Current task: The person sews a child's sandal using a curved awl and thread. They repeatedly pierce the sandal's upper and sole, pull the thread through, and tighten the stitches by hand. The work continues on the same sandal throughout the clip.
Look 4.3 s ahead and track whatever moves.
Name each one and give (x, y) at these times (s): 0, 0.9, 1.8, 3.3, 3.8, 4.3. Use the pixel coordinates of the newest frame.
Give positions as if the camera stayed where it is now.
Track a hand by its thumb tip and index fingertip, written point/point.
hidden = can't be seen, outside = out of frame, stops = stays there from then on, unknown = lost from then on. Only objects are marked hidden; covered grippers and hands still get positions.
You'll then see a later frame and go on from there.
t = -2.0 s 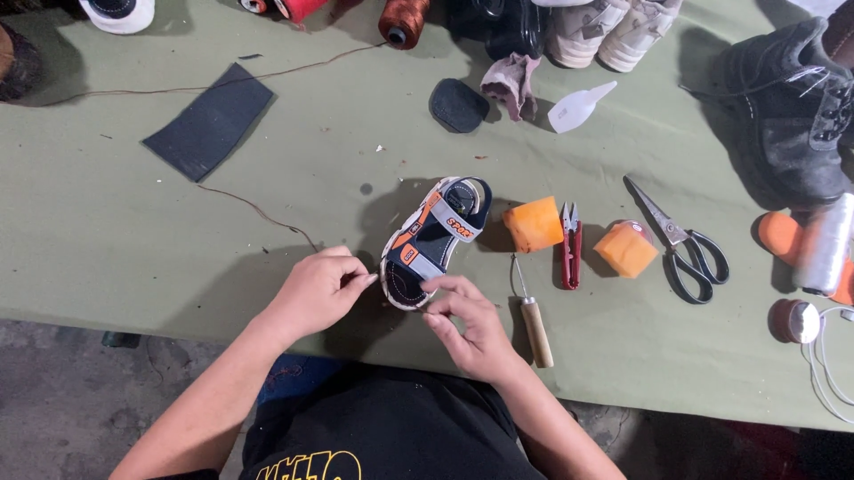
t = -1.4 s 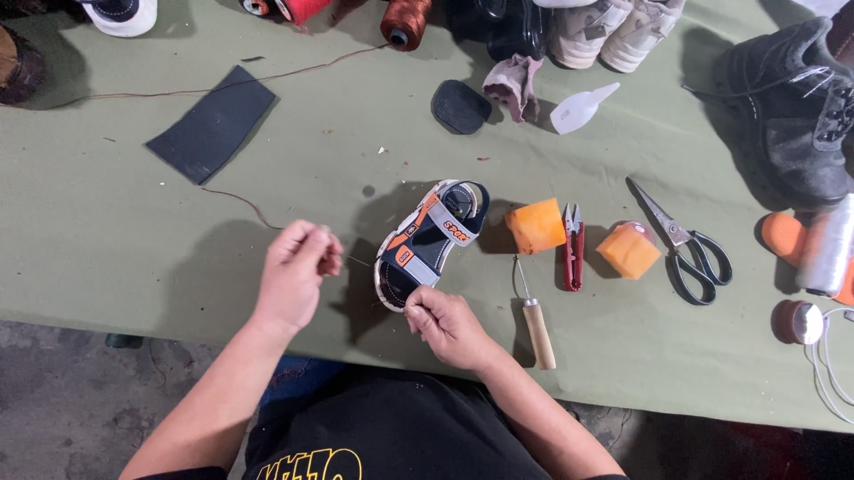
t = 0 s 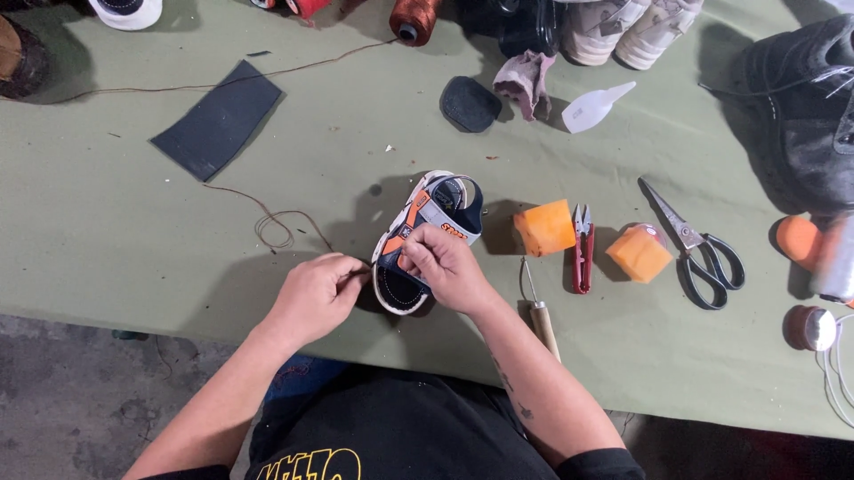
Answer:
left hand: (357, 277)/(364, 271) (329, 257)/(327, 252) (380, 300)/(370, 288) (364, 258)/(359, 250) (368, 265)/(371, 243) (378, 273)/(365, 271)
right hand: (408, 241)/(404, 258) (410, 251)/(407, 265) (403, 401)/(409, 397) (520, 328)/(542, 302) (520, 328)/(539, 305) (527, 336)/(545, 311)

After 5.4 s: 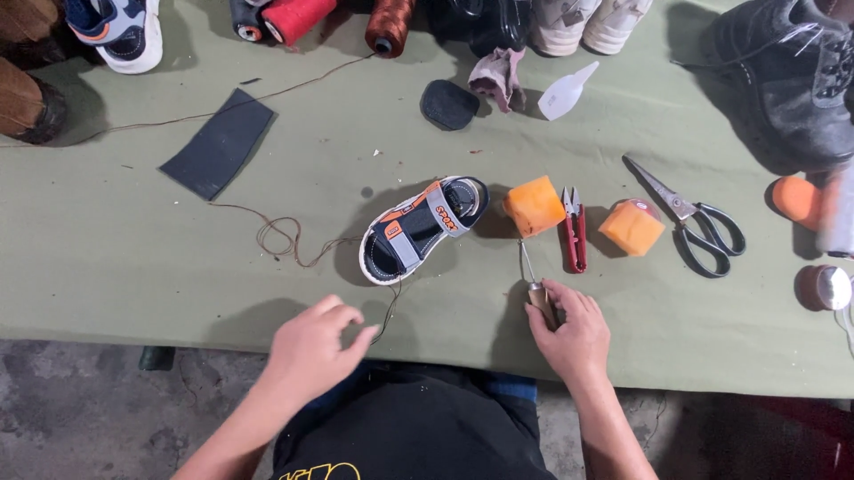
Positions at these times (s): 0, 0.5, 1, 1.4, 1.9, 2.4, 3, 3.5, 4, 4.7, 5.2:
wooden-handled awl: (539, 297) (537, 322) (418, 240) (434, 255) (447, 257) (447, 260) (445, 257) (444, 260) (395, 311) (448, 279) (453, 280)
left hand: (374, 331)/(359, 333) (379, 331)/(369, 340) (301, 310)/(297, 306) (385, 263)/(370, 245) (383, 264)/(384, 249) (369, 277)/(368, 261) (361, 273)/(361, 279) (344, 259)/(355, 257) (383, 332)/(380, 340) (364, 281)/(372, 250) (362, 286)/(364, 270)
right hand: (533, 309)/(545, 287) (530, 332)/(535, 303) (394, 273)/(413, 223) (414, 270)/(423, 264) (425, 263)/(429, 265) (423, 267)/(429, 266) (422, 266)/(429, 265) (422, 268)/(428, 267) (392, 319)/(377, 304) (423, 286)/(424, 288) (425, 285)/(426, 279)

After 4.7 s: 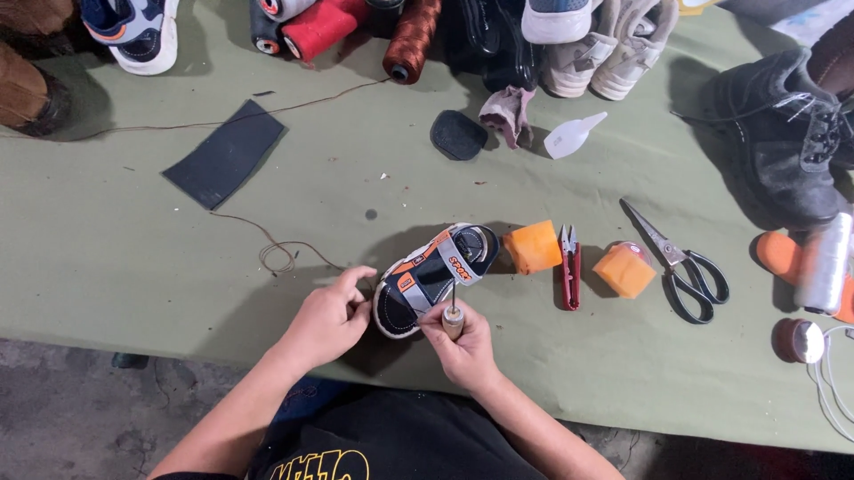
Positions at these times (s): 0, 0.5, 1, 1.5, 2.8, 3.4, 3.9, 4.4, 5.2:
child's navy and orange sandal: (434, 279) (432, 277) (434, 275) (436, 272) (423, 269) (418, 250) (421, 253) (424, 255) (430, 261)
wooden-handled awl: (452, 320) (456, 321) (451, 326) (448, 319) (449, 372) (444, 330) (423, 310) (429, 309) (417, 303)
left hand: (363, 309)/(373, 278) (361, 314)/(363, 297) (356, 284)/(359, 289) (364, 316)/(373, 277) (373, 311)/(356, 318) (368, 250)/(363, 249) (375, 260)/(371, 260) (375, 262)/(362, 269) (374, 271)/(370, 278)
right hand: (424, 321)/(425, 323) (425, 319)/(427, 313) (422, 323)/(424, 320) (422, 320)/(426, 299) (418, 378)/(419, 366) (430, 350)/(432, 312) (419, 323)/(418, 290) (426, 324)/(425, 291) (419, 321)/(412, 288)

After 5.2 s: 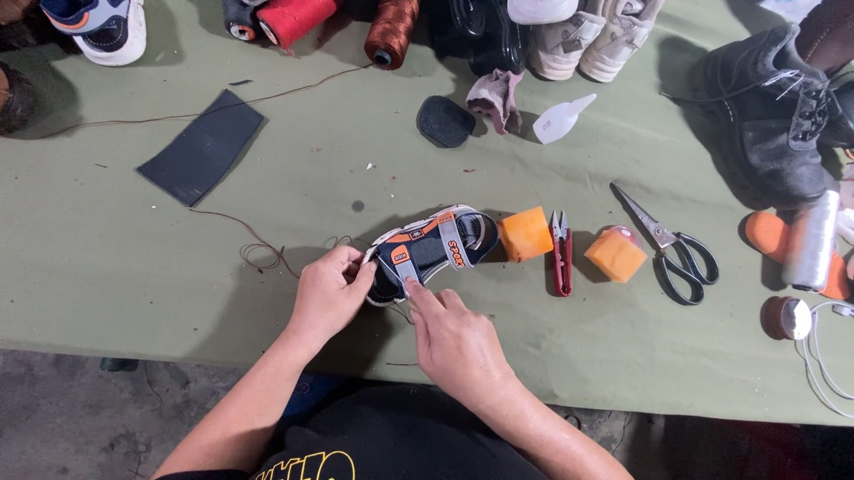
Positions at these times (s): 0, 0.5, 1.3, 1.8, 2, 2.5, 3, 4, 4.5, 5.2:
child's navy and orange sandal: (428, 253) (429, 253) (432, 264) (435, 276) (433, 274) (433, 277) (432, 274) (418, 302) stops
wooden-handled awl: (416, 296) (417, 295) (402, 284) hidden hidden hidden hidden (416, 363) stops
brown thread: (262, 255) (262, 255) (262, 255) (262, 255) (262, 255) (262, 255) (262, 255) (244, 260) stops
left hand: (371, 265)/(368, 272) (373, 265)/(369, 272) (376, 284)/(367, 289) (376, 303)/(370, 302) (376, 304)/(369, 301) (373, 306)/(368, 301) (374, 304)/(365, 304) (362, 312)/(366, 302) (372, 292)/(372, 288) (380, 288)/(379, 297)
right hand: (419, 314)/(411, 281) (420, 314)/(414, 280) (422, 312)/(412, 282) (433, 308)/(419, 296) (430, 314)/(411, 291) (439, 329)/(406, 293) (420, 316)/(404, 288) (416, 375)/(407, 348) stops

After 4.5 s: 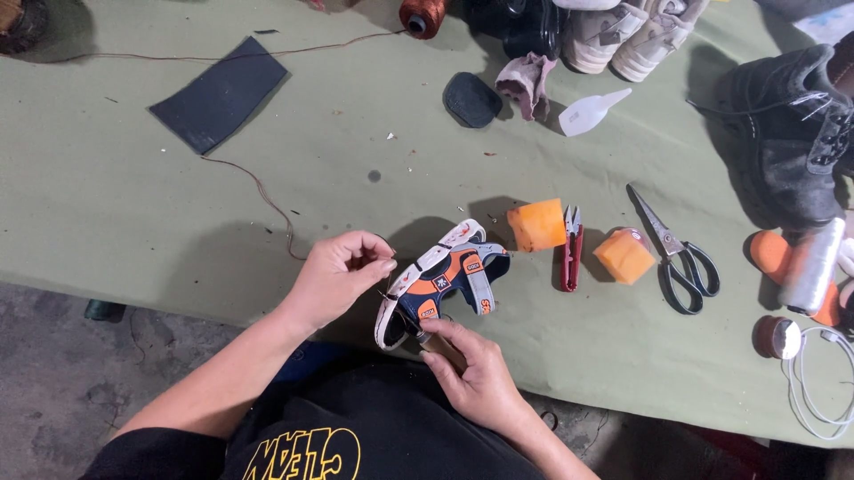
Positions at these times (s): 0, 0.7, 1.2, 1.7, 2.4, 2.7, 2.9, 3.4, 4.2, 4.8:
child's navy and orange sandal: (438, 283) (437, 283) (437, 284) (437, 281) (436, 280) (436, 282) (437, 281) (436, 281) (442, 259) (445, 259)
wooden-handled awl: (432, 344) (431, 342) (431, 343) (427, 337) (427, 338) (428, 338) (427, 337) (427, 335) (419, 302) (416, 302)
brown thread: (276, 209) (277, 211) (276, 209) (277, 212) (277, 213) (278, 215) (279, 215) (277, 216) (271, 219) (280, 234)
left hand: (391, 265)/(391, 261) (399, 262)/(397, 271) (379, 260)/(384, 260) (378, 299)/(379, 298) (387, 269)/(387, 280) (398, 264)/(395, 275) (395, 263)/(393, 271) (393, 259)/(392, 268) (346, 257)/(346, 246) (382, 260)/(382, 247)
right hand: (428, 353)/(423, 326) (426, 352)/(421, 325) (424, 353)/(419, 327) (421, 347)/(416, 322) (420, 349)/(417, 322) (420, 349)/(416, 323) (420, 348)/(418, 323) (421, 346)/(418, 320) (418, 310)/(417, 283) (413, 311)/(412, 284)

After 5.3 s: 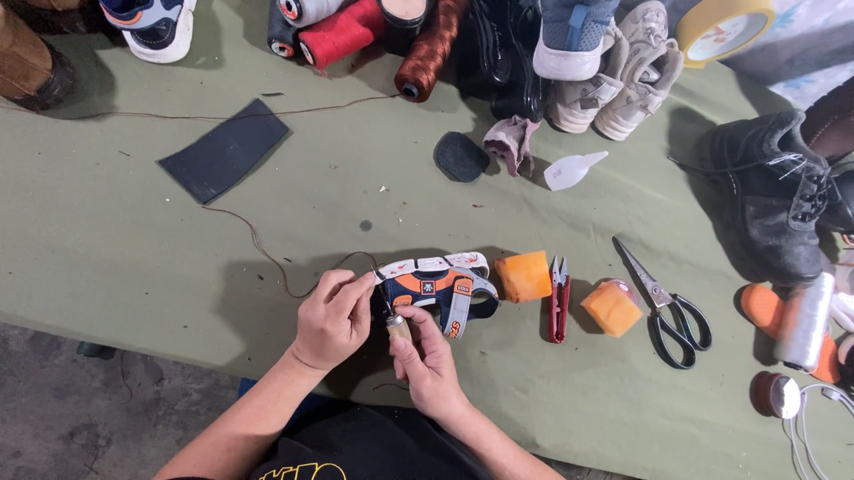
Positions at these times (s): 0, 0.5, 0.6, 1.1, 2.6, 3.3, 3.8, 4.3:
child's navy and orange sandal: (428, 291) (430, 300) (430, 296) (432, 295) (443, 299) (445, 302) (433, 280) (434, 294)
wooden-handled awl: (398, 331) (396, 338) (397, 337) (397, 341) (407, 340) (410, 339) (417, 384) (447, 383)
left hand: (364, 285)/(370, 276) (367, 287)/(371, 278) (368, 287)/(371, 277) (367, 284)/(373, 274) (379, 285)/(376, 288) (382, 280)/(372, 296) (375, 269)/(367, 292) (374, 314)/(368, 322)
right hand: (397, 339)/(396, 315) (386, 348)/(393, 324) (384, 348)/(393, 325) (390, 347)/(394, 323) (394, 349)/(405, 332) (399, 346)/(408, 332) (405, 376)/(412, 365) (433, 397)/(439, 374)

